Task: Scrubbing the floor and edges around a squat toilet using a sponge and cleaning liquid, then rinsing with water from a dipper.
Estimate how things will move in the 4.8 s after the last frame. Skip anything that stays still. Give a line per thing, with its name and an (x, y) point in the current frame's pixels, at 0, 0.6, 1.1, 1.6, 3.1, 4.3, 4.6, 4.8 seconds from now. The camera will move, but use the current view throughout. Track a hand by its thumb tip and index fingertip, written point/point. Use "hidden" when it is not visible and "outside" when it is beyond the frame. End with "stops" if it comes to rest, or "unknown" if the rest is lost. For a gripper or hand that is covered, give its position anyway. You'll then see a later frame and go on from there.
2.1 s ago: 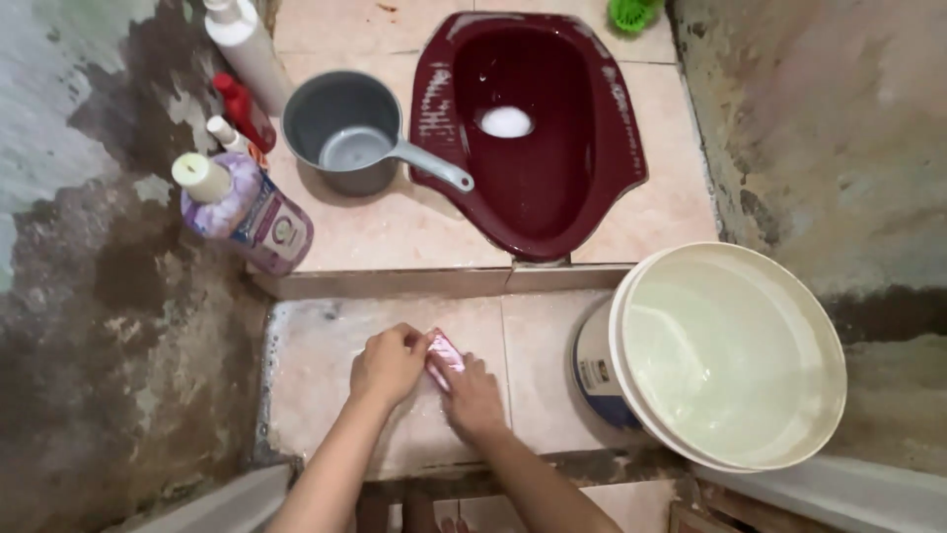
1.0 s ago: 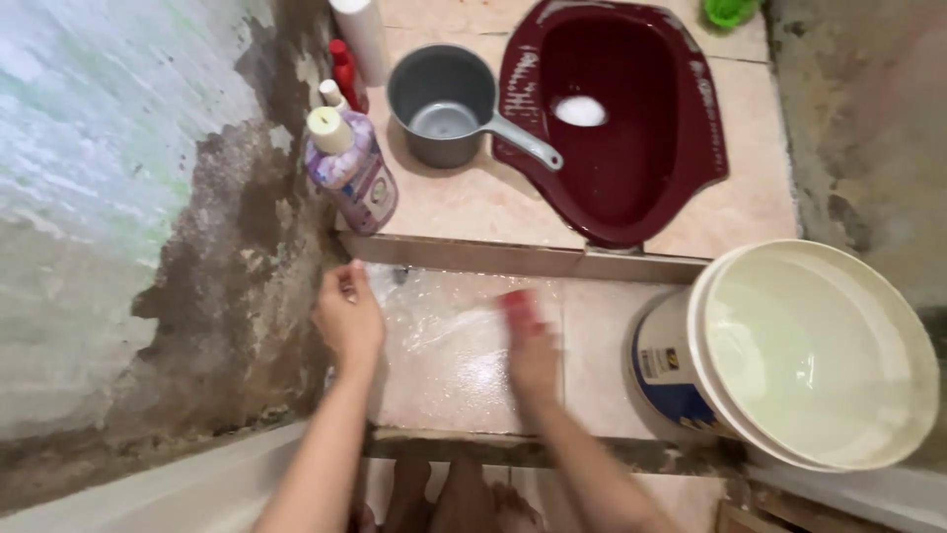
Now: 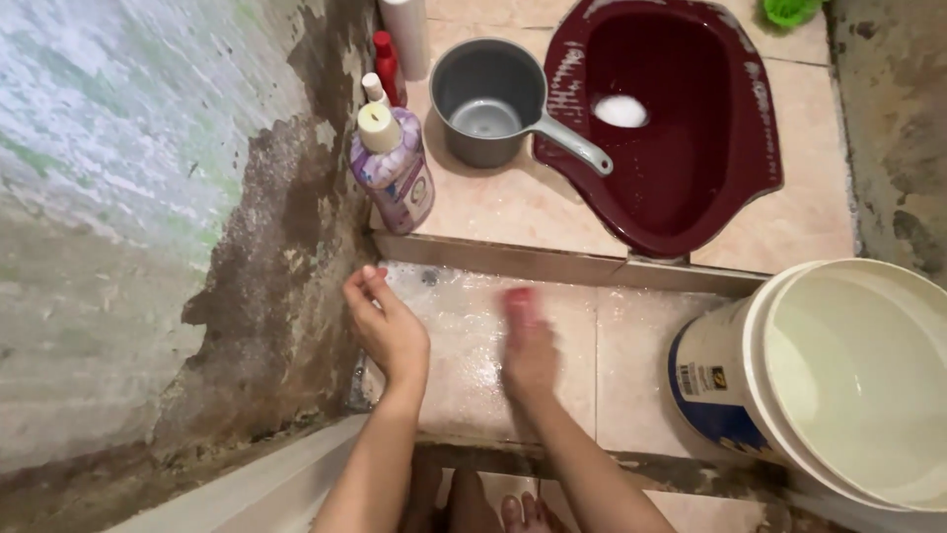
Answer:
red scrubbing sponge: (519, 315) (495, 417) (517, 382) (565, 290) (590, 278) (562, 222) (463, 205) (402, 252)
purple cleaning liquid bottle: (394, 170) (394, 170) (394, 170) (394, 170) (394, 170) (380, 159) (346, 110) (350, 75)
left hand: (372, 272)/(374, 272) (379, 270)/(390, 271) (367, 275)/(375, 272) (360, 271)/(370, 268) (361, 260)/(381, 265) (413, 157)/(342, 133) (383, 116)/(310, 89) (385, 86)/(300, 46)
right hand: (513, 337)/(535, 324) (496, 436)/(487, 403) (509, 385)/(516, 398) (566, 324)/(561, 295) (583, 270)/(633, 299) (540, 247)/(575, 213) (448, 251)/(455, 202) (414, 278)/(386, 245)

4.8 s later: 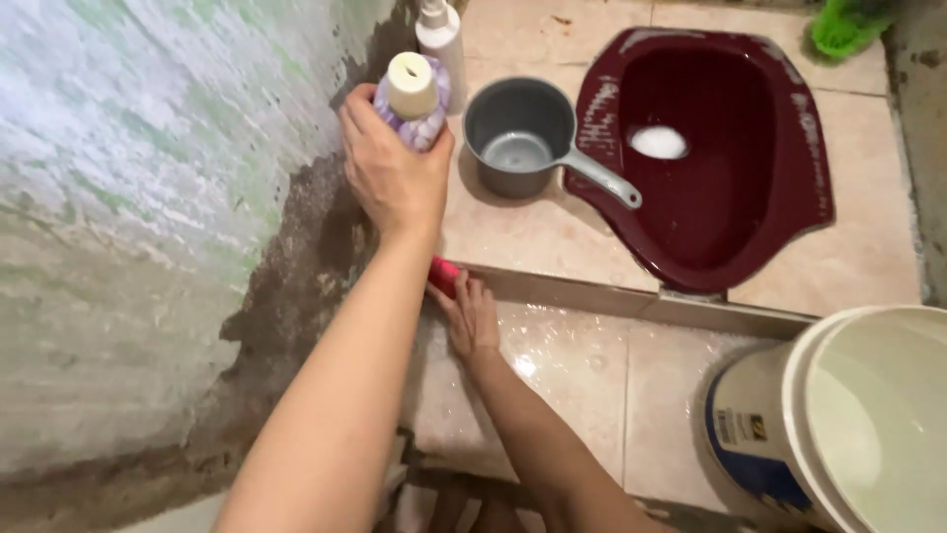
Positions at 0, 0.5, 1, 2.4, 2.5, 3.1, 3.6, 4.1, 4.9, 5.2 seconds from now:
red scrubbing sponge: (448, 277) (559, 292) (644, 248) (770, 286) (774, 236) (667, 186) (579, 221) (594, 169) (604, 204) (609, 201)
purple cleaning liquid bottle: (413, 113) (421, 124) (426, 181) (419, 210) stops
gray water dipper: (521, 136) (521, 136) (521, 136) (521, 136) (521, 136) (521, 136) (525, 89) (555, 61) (528, 102) (528, 111)
left hand: (446, 124)/(372, 89) (455, 136)/(381, 108) (450, 182)/(390, 152) (560, 274)/(490, 233) (570, 275)/(494, 229) (573, 169)/(550, 221) (528, 118)/(516, 153) (547, 118)/(520, 144) (527, 154)/(506, 175) (543, 185)/(487, 174)
right hand: (459, 303)/(434, 269) (560, 322)/(531, 302) (622, 280)/(642, 230) (767, 288)/(767, 242) (782, 252)/(782, 197) (668, 207)/(694, 148) (596, 250)/(579, 208) (580, 209)/(589, 166) (588, 249)/(605, 198) (590, 156)/(604, 125)

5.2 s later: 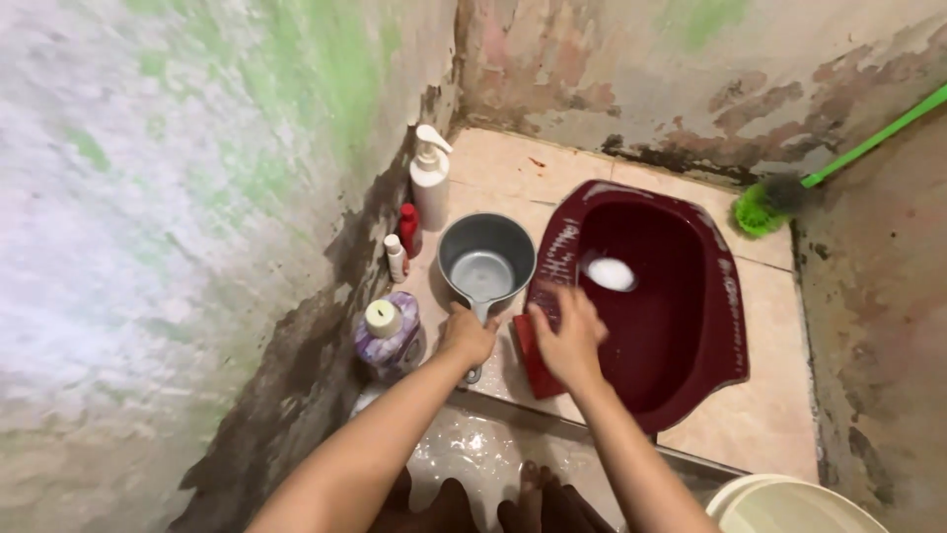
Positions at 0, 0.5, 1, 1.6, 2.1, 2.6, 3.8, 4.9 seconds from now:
purple cleaning liquid bottle: (391, 336) (379, 349) (519, 162) (655, 124) (648, 121) (652, 120) (655, 98) (843, 366)
left hand: (496, 319)/(450, 302) (490, 374)/(488, 338) (502, 372)/(455, 310) (496, 357)/(446, 308) (493, 357)/(446, 311) (494, 358)/(446, 313) (495, 358)/(448, 315) (496, 358)/(455, 318)
right hand: (531, 310)/(543, 286) (395, 360)/(359, 313) (559, 149)/(563, 132) (615, 125)/(595, 99) (589, 131)/(587, 103) (588, 138)/(585, 109) (598, 130)/(587, 91) (830, 348)/(928, 364)

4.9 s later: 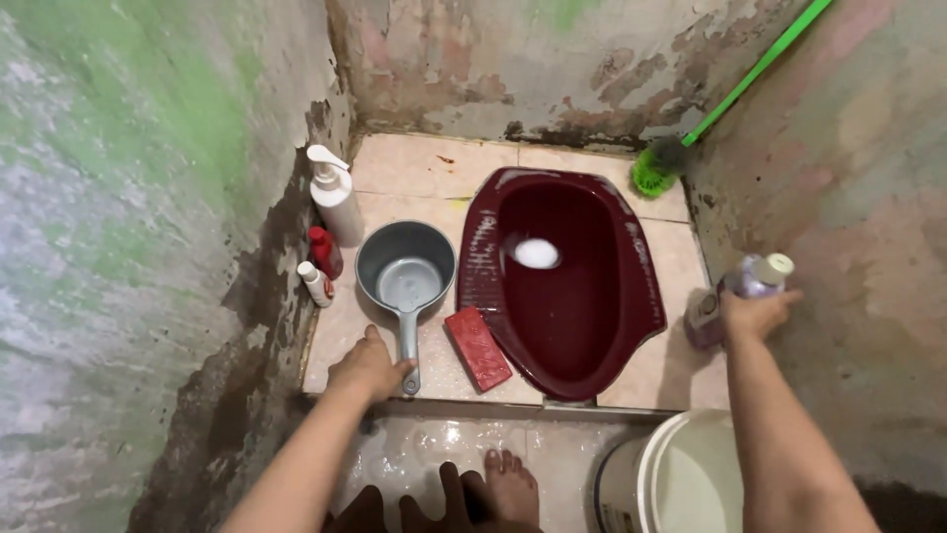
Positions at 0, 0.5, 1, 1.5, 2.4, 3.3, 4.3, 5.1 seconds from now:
red scrubbing sponge: (478, 349) (478, 349) (450, 341) (426, 256) (425, 174) (465, 160) (540, 168) (441, 217)
gray water dipper: (405, 268) (405, 268) (386, 273) (347, 298) stops
left hand: (414, 364)/(370, 332) (410, 355)/(363, 334) (395, 335)/(367, 335) (343, 373)/(321, 359) (427, 382)/(454, 327) (414, 378)/(453, 311) (423, 403)/(451, 329) (422, 396)/(451, 319)
right hand: (722, 290)/(800, 290) (719, 300)/(801, 304) (438, 386)/(441, 337) (446, 274)/(421, 244) (437, 189)/(424, 179) (478, 172)/(469, 147) (539, 190)/(545, 166) (457, 238)/(445, 212)

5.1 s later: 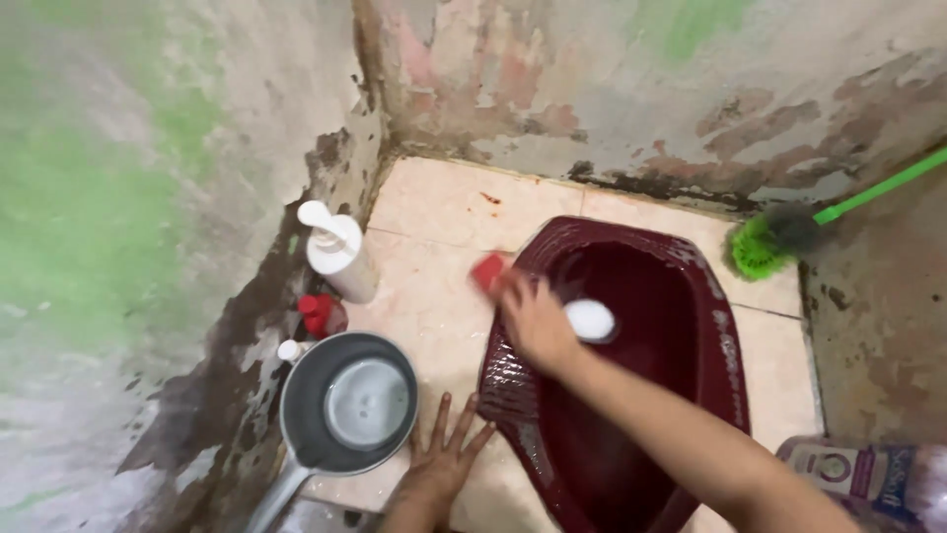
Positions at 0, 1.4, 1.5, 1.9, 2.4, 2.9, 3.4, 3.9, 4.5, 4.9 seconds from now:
red scrubbing sponge: (496, 280) (493, 247) (461, 282) (514, 332) (520, 385) (433, 334) (423, 229) (519, 185) (497, 236) (499, 339)
left hand: (440, 519)/(489, 422) outside/(499, 422) outside/(499, 421) outside/(501, 426) outside/(501, 426) outside/(502, 425) (466, 454)/(502, 418) (472, 457)/(515, 409) (444, 510)/(508, 427) outside/(506, 426)
right hand: (512, 313)/(501, 279) (500, 279)/(493, 242) (478, 302)/(468, 267) (533, 366)/(521, 320) (544, 426)/(525, 379) (463, 358)/(440, 326) (463, 267)/(440, 221) (527, 218)/(530, 176) (520, 267)/(499, 223) (541, 374)/(503, 333)

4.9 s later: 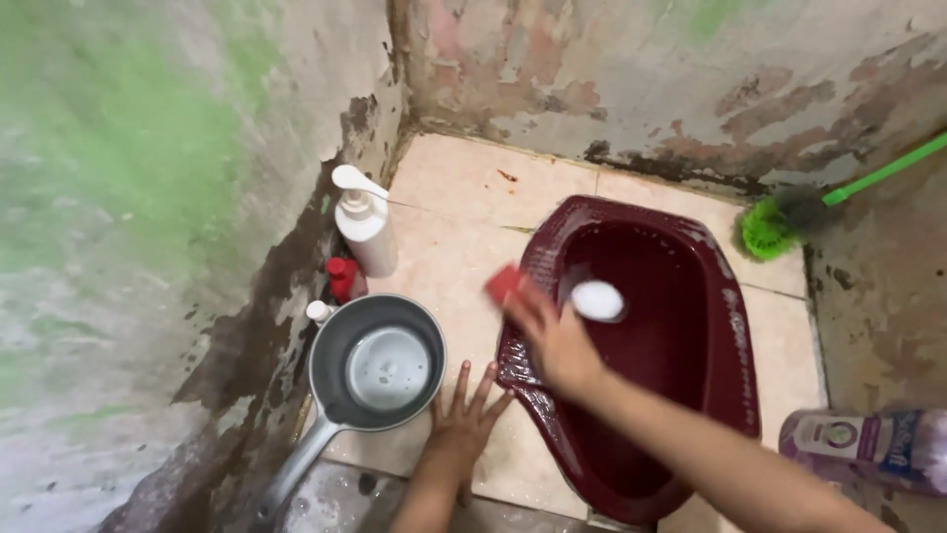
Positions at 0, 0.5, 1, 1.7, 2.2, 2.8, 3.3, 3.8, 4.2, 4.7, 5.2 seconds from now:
red scrubbing sponge: (512, 292) (434, 276) (382, 266) stops
white pump bottle: (365, 228) (365, 228) (373, 209) (405, 93) (387, 99) (387, 99) (389, 91) (390, 88) (367, 88) stops
small red bottle: (345, 280) (345, 280) (345, 280) (345, 280) (335, 267) (386, 159) (373, 150) stops
small white bottle: (320, 312) (320, 312) (320, 312) (320, 312) (320, 312) (320, 312) (320, 312) (320, 312) (320, 312) (324, 285) (381, 179)
left hand: (460, 499)/(509, 387) (458, 428)/(516, 385) (469, 435)/(517, 381) (497, 408)/(520, 370) (482, 429)/(521, 382) (480, 435)/(524, 379) (479, 419)/(523, 373) (480, 417)/(524, 375) (491, 410)/(527, 379) (509, 406)/(526, 384) (498, 415)/(522, 384)
right hand: (545, 337)/(510, 295) (465, 314)/(463, 270) (375, 244)/(377, 172) (415, 121)/(436, 84) (355, 282)/(343, 250) (404, 167)/(411, 140) (391, 45)/outside (413, 35)/(407, 9) (320, 287)/(321, 262) (315, 303)/(335, 280) (383, 162)/(392, 149)

